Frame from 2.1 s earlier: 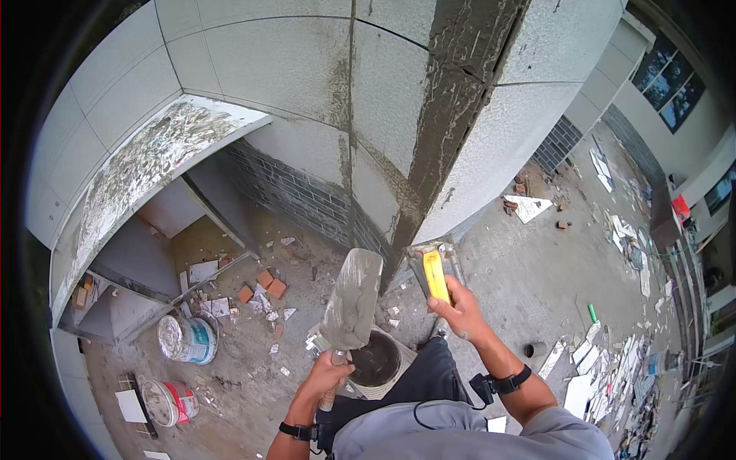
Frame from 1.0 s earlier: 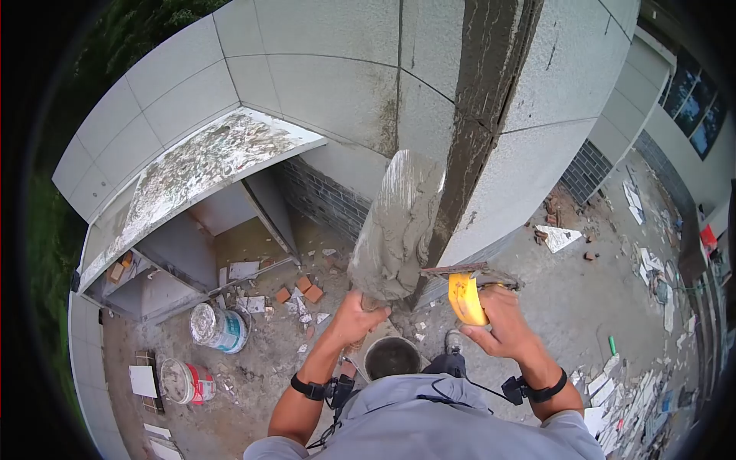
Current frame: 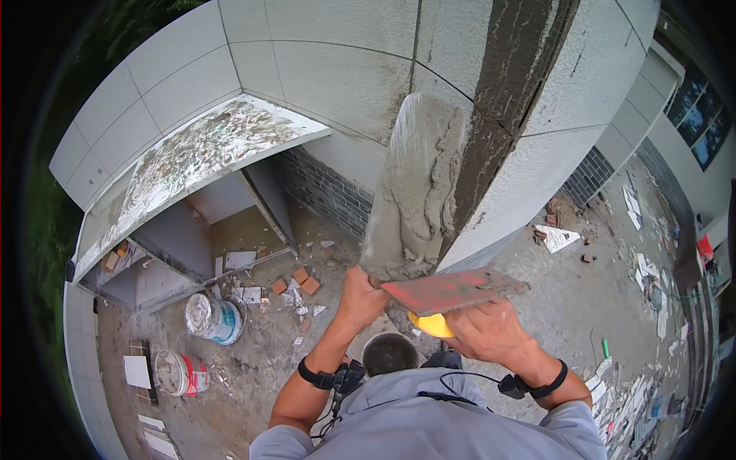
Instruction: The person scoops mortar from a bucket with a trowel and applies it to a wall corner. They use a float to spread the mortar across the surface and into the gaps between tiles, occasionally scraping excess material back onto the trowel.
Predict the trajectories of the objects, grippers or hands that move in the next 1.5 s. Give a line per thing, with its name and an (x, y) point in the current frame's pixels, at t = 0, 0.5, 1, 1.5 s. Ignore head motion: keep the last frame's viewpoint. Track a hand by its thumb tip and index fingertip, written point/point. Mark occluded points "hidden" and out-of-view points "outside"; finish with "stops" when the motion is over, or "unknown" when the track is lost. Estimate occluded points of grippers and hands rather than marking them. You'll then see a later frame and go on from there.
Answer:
mortar trowel with wooden handle: (409, 201) (433, 221) (395, 259) (398, 255)
red float with yellow handle: (446, 299) (470, 280) (543, 254) (456, 270)
left hand: (399, 279)/(396, 261) (394, 291)/(387, 272) (371, 294)/(368, 282) (407, 325)/(403, 321)
right hand: (447, 333)/(440, 305) (463, 306)/(463, 291) (494, 300)/(504, 257) (491, 265)/(465, 267)

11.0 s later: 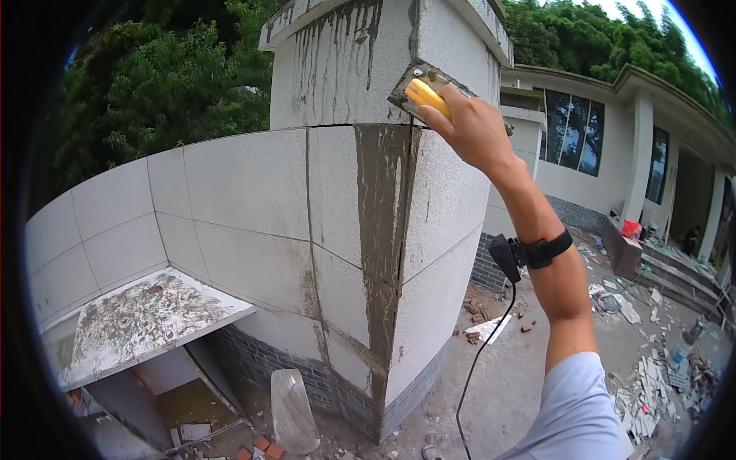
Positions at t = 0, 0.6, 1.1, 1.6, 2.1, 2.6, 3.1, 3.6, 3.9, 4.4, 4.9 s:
mortar trowel with wooden handle: (294, 419) (291, 414) (309, 375) (285, 370) (266, 407) (265, 407) (278, 407) (286, 406) (285, 408) (291, 405) (327, 389)
red float with yellow handle: (439, 103) (446, 168) (371, 363) (393, 353) (451, 119) (449, 148) (443, 186) (440, 226) (437, 247) (430, 292) (369, 383)
left hand: outside outside/(315, 453) (337, 431)/(329, 427) (319, 422)/(312, 419) (301, 456)/(291, 447) (303, 459)/(292, 450) (310, 459)/(298, 452) (317, 458)/(307, 452) (318, 459)/(307, 453) (323, 453)/(314, 449) (341, 438)/(333, 433)
right hand: (425, 110)/(442, 98) (451, 160)/(453, 174) (378, 370)/(386, 359) (390, 369)/(393, 347) (443, 119)/(451, 110) (446, 153)/(454, 145) (443, 200)/(448, 185) (438, 240)/(444, 227) (434, 264)/(444, 250) (429, 309)/(439, 297) (370, 397)/(379, 383)

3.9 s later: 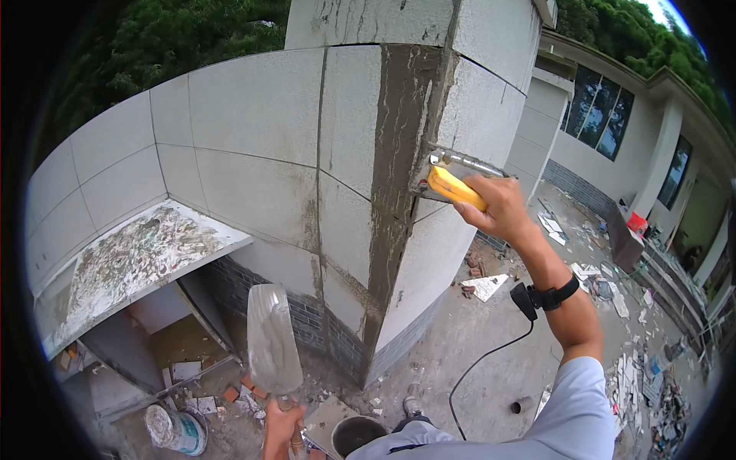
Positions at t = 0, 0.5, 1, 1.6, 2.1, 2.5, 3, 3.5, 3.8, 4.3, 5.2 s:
mortar trowel with wooden handle: (274, 351) (280, 347) (319, 332) (265, 345) (271, 356) (280, 358) (279, 362) (287, 362) (299, 357) (327, 348) (271, 365)
red float with yellow handle: (461, 186) (446, 236) (366, 331) (451, 228) (470, 201) (470, 209) (449, 241) (441, 267) (429, 277) (385, 348) (418, 286)
left hand: (304, 409)/(292, 401) (308, 403)/(300, 397) (329, 388)/(321, 381) (299, 398)/(289, 392) (301, 408)/(292, 404) (306, 411)/(296, 406) (306, 414)/(296, 410) (311, 413)/(302, 408) (318, 409)/(311, 405) (330, 403)/(324, 393) (299, 412)/(291, 410)
right hand: (456, 205)/(468, 191) (444, 255)/(454, 243) (367, 347)/(377, 332) (441, 250)/(456, 233) (461, 220)/(474, 202) (460, 228)/(473, 210) (442, 261)/(457, 250) (435, 286)/(448, 275) (424, 295)/(437, 284) (387, 360)/(395, 351) (414, 309)/(426, 298)

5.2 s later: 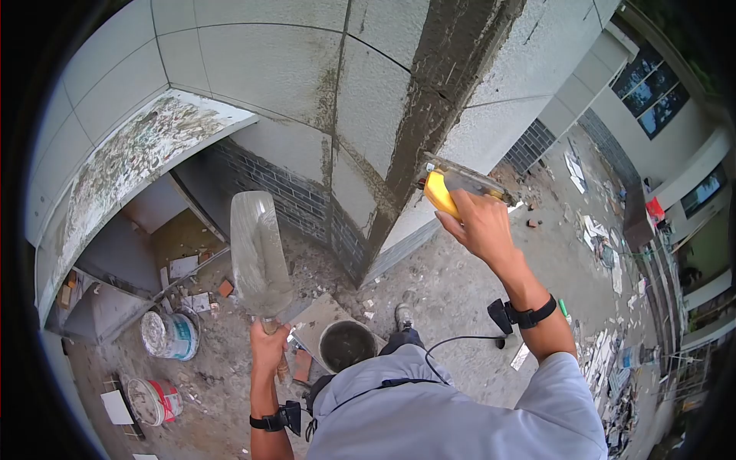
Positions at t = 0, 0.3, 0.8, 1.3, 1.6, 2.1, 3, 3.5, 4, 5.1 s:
mortar trowel with wooden handle: (260, 267) (268, 271) (284, 272) (292, 272) (288, 276) (312, 269) (291, 276) (283, 274) (285, 273) (270, 276)
red float with yellow handle: (454, 190) (464, 207) (437, 222) (426, 232) (415, 240) (412, 257) (448, 214) (446, 174) (484, 118) (417, 250)
left hand: (287, 325)/(278, 323) (290, 329)/(280, 325) (300, 333)/(293, 326) (305, 333)/(297, 329) (304, 336)/(297, 329) (321, 335)/(313, 328) (313, 343)/(304, 338) (307, 340)/(299, 333) (309, 341)/(301, 336) (301, 341)/(293, 337)
right hand: (443, 217)/(461, 207) (452, 228)/(466, 219) (424, 241)/(439, 235) (414, 249)/(428, 242) (405, 258)/(416, 249) (418, 262)/(414, 259) (432, 237)/(445, 220) (426, 197)/(442, 187) (454, 140)/(468, 136) (406, 270)/(414, 258)

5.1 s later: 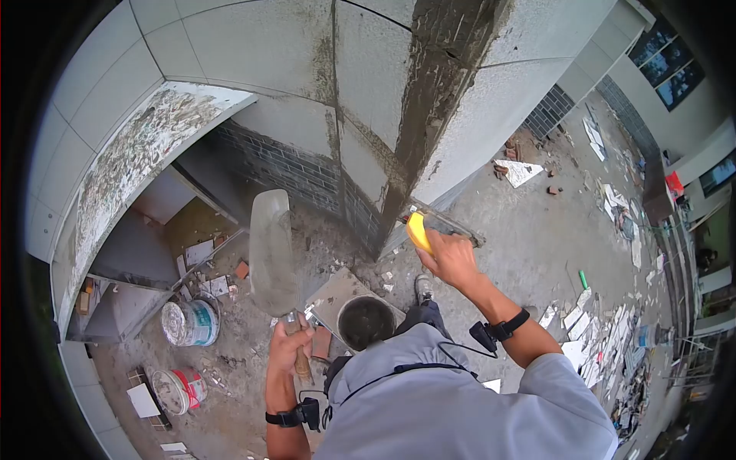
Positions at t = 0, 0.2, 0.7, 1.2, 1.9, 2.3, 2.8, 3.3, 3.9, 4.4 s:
mortar trowel with wooden handle: (275, 266) (279, 273) (284, 271) (286, 272) (288, 272) (225, 305) (204, 327) (245, 314) (159, 261) (160, 221)
red float with yellow handle: (432, 228) (427, 213) (416, 238) (390, 236) (444, 194) (469, 301) (369, 369) (264, 416) (135, 309) (129, 256)
left hand: (311, 332)/(304, 327) (314, 338)/(307, 331) (317, 334)/(309, 329) (319, 334)/(310, 330) (317, 334)/(310, 328) (247, 357)/(242, 352) (219, 384)/(217, 379) (233, 366)/(238, 357) (139, 263)/(138, 251) (147, 201)/(145, 191)
right hand: (421, 251)/(429, 236) (412, 233)/(424, 223) (405, 255)/(415, 243) (385, 255)/(391, 242) (444, 222)/(446, 207) (462, 309)/(472, 301) (360, 380)/(375, 376) (262, 430)/(255, 423) (137, 328)/(130, 317) (132, 275)/(124, 246)

